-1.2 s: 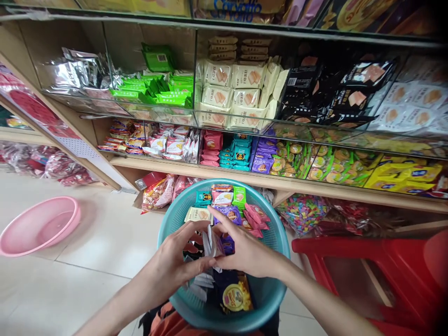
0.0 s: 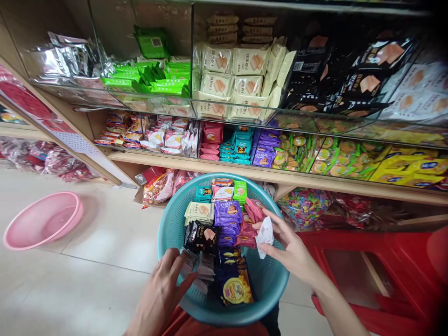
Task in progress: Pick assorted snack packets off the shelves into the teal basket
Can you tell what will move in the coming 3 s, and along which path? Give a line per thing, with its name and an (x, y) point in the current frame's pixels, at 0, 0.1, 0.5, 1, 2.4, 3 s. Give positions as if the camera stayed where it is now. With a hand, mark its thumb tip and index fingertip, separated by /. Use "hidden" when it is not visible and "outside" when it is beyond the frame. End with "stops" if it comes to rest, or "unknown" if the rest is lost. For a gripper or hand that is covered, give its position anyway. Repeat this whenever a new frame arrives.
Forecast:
white snack packet: (265, 237) (267, 239) (267, 245) (263, 245) (254, 258) (254, 261)
right hand: (262, 242)/(263, 211) (264, 244)/(264, 214) (265, 248)/(258, 223) (257, 247)/(250, 238) (263, 264)/(253, 270) (256, 255)/(255, 257)

